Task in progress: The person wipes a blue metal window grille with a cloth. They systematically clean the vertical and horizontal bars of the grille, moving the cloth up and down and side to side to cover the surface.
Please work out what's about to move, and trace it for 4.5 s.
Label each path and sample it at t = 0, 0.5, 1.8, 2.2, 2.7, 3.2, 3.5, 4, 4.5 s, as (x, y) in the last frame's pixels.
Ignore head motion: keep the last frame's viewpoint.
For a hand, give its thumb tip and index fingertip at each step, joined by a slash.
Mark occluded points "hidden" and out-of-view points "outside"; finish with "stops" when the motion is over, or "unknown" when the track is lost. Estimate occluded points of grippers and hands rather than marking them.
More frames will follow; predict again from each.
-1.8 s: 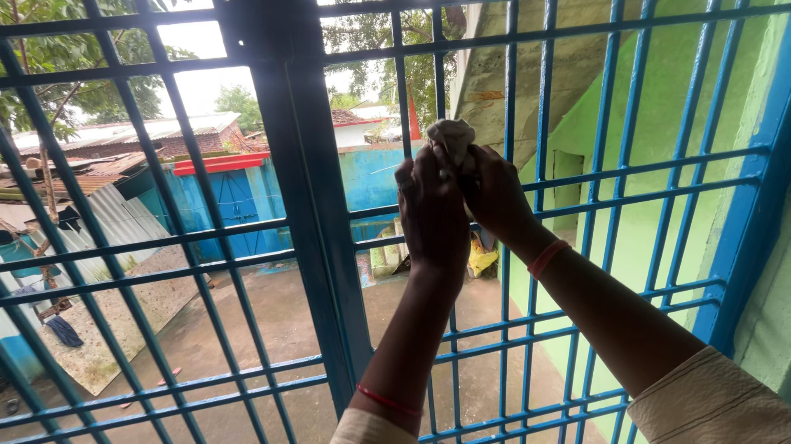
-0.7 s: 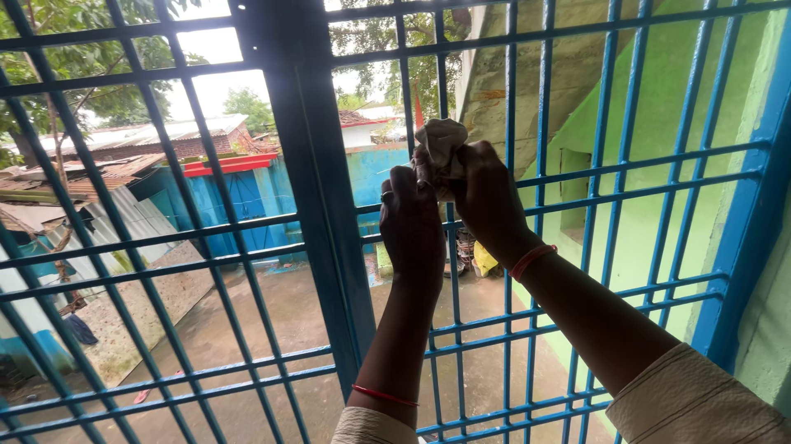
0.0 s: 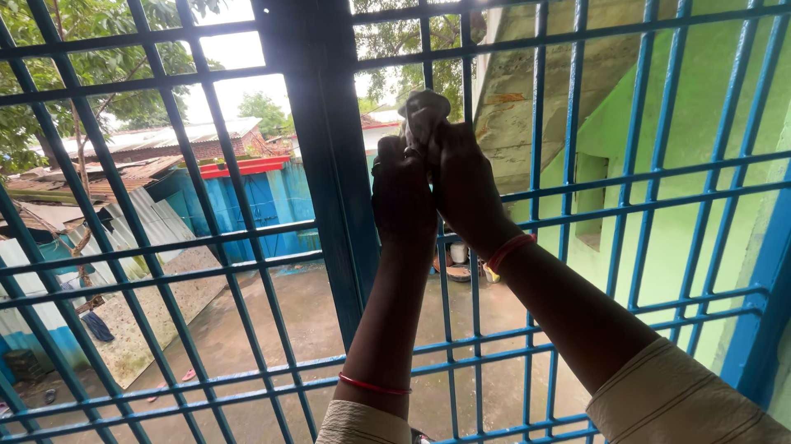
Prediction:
crumpled off-white cloth: (424, 118) (414, 148) (371, 23) (366, 21) (411, 32) (418, 35) (410, 41) (483, 36) (600, 3)
left hand: (419, 158)/(411, 157) (406, 180)/(398, 168) (382, 69)/(364, 30) (359, 77)/(369, 20) (428, 66)/(437, 51) (441, 74)/(429, 44) (423, 83)/(404, 46) (487, 84)/(487, 44) (594, 55)/outside
right hand: (425, 161)/(433, 132) (421, 178)/(421, 146) (390, 66)/(374, 24) (408, 66)/(379, 37) (448, 53)/(413, 41) (432, 64)/(411, 45) (416, 55)/(389, 30) (534, 73)/(495, 35) (647, 49)/(614, 17)

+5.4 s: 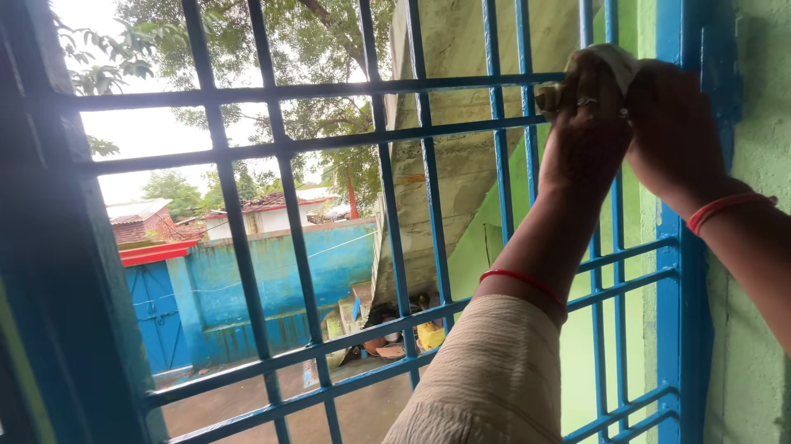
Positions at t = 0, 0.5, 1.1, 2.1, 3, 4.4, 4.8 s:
crumpled off-white cloth: (608, 65) (636, 57) (643, 64) (485, 114) (233, 127) (245, 13) outside
left hand: (598, 108)/(602, 68) (641, 100)/(654, 62) (647, 99)/(641, 73) (475, 149)/(470, 117) (252, 149)/(245, 137) (215, 12)/(243, 11) outside/(233, 4)
right hand: (626, 111)/(634, 92) (648, 98)/(658, 98) (659, 112)/(667, 92) (510, 159)/(494, 124) (265, 152)/(220, 117) (265, 41)/(263, 33) (262, 24)/(263, 13)

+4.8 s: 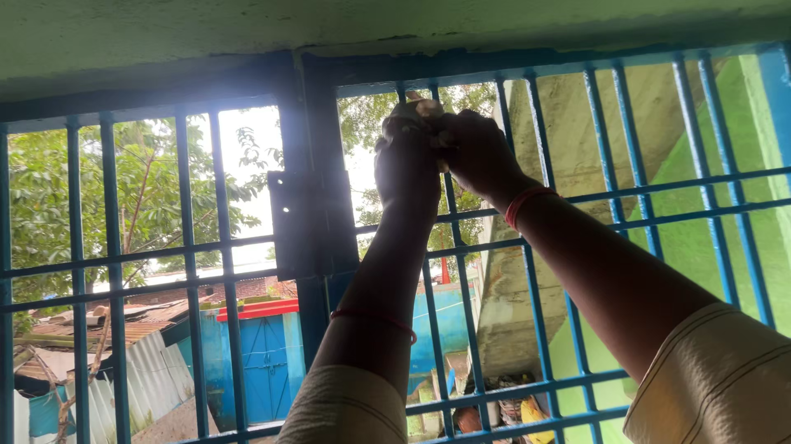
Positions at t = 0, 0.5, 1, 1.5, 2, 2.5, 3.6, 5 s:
crumpled off-white cloth: (418, 117) (420, 154) (412, 91) (419, 114) (433, 157) (436, 122) (431, 165) (430, 165)
left hand: (418, 128)/(407, 130) (429, 199)/(400, 156) (422, 115)/(393, 102) (441, 138)/(395, 136) (448, 179)/(421, 166) (445, 154)/(429, 126) (456, 191)/(419, 166) (451, 180)/(421, 167)
right hand: (432, 145)/(433, 137) (434, 176)/(424, 150) (426, 112)/(432, 109) (432, 145)/(430, 132) (449, 179)/(445, 174) (448, 143)/(444, 136) (452, 189)/(444, 181) (449, 192)/(440, 174)

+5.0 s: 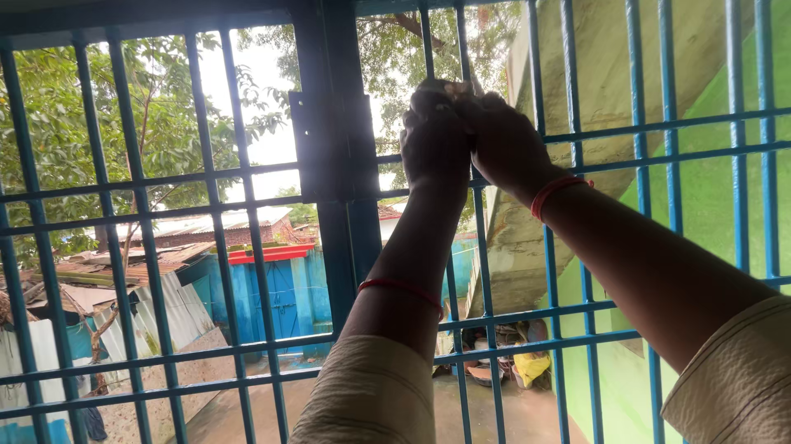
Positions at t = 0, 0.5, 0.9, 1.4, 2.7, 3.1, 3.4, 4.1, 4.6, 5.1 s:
crumpled off-white cloth: (444, 95) (434, 80) (435, 25) (441, 102) (546, 90) (546, 55) (533, 3) (515, 100) (523, 112) (495, 134)
left hand: (466, 113)/(434, 99) (445, 102)/(425, 78) (462, 52)/(414, 48) (461, 120)/(454, 117) (561, 121)/(533, 103) (553, 84)/(537, 72) (550, 33)/(521, 21) (529, 118)/(520, 103) (537, 140)/(527, 124) (506, 174)/(502, 160)
right hand: (464, 126)/(455, 106) (455, 111)/(453, 94) (454, 63)/(458, 57) (461, 133)/(452, 127) (564, 120)/(568, 102) (558, 85)/(564, 73) (548, 35)/(557, 25) (524, 128)/(535, 112) (534, 141)/(543, 118) (510, 168)/(514, 137)

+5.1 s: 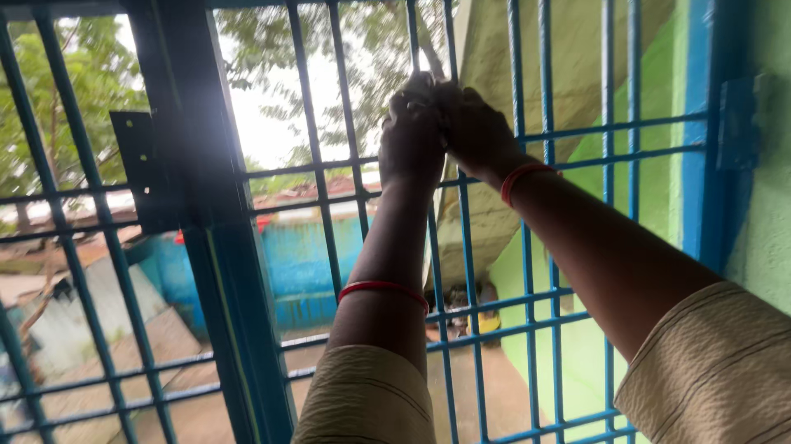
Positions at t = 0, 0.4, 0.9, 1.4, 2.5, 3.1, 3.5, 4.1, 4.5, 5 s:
crumpled off-white cloth: (423, 89) (411, 118) (433, 144) (438, 148) (446, 149) (446, 149) (453, 142) (506, 132) (511, 144) (526, 105)
left hand: (435, 130)/(431, 116) (414, 138)/(413, 128) (428, 163)/(416, 151) (440, 169)/(423, 150) (433, 170)/(434, 152) (437, 168)/(436, 156) (441, 173)/(440, 152) (493, 161)/(495, 153) (495, 171)/(493, 167) (515, 136)/(506, 116)
right hand: (437, 124)/(440, 92) (422, 142)/(423, 124) (452, 153)/(452, 128) (455, 175)/(456, 136) (465, 163)/(458, 146) (466, 171)/(459, 147) (490, 174)/(468, 133) (530, 142)/(527, 141) (531, 165)/(527, 156) (545, 131)/(546, 134)

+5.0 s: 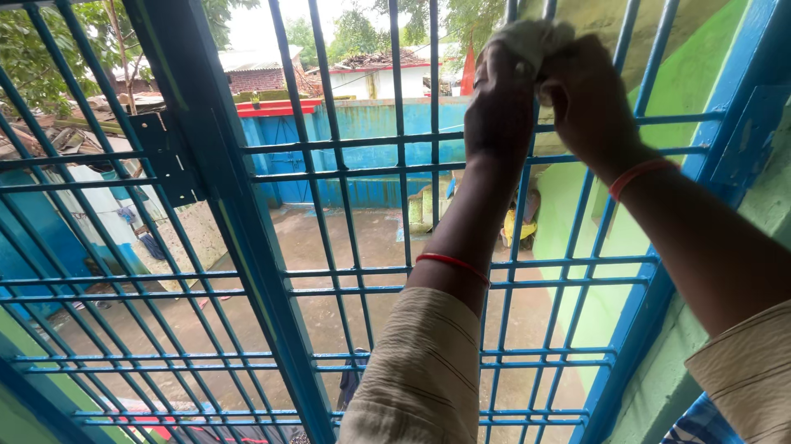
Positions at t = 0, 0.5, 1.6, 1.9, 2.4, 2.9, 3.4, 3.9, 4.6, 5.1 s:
crumpled off-white cloth: (531, 44) (523, 77) (567, 38) (617, 38) (656, 17) (647, 34) (694, 9) (688, 59) (599, 91) (530, 119)
left hand: (517, 80)/(510, 54) (521, 107)/(506, 73) (557, 71)/(555, 68) (592, 83)/(594, 76) (635, 62)/(646, 46) (632, 79)/(641, 72) (682, 56)/(686, 48) (691, 94)/(695, 72) (580, 125)/(577, 101) (511, 143)/(509, 119)
right hand: (544, 83)/(543, 87) (540, 111)/(536, 100) (597, 65)/(600, 76) (651, 51)/(645, 55) (688, 44)/(687, 57) (671, 69)/(674, 77) (742, 34)/(744, 42) (736, 78)/(736, 85) (608, 131)/(620, 117) (532, 166)/(530, 119)

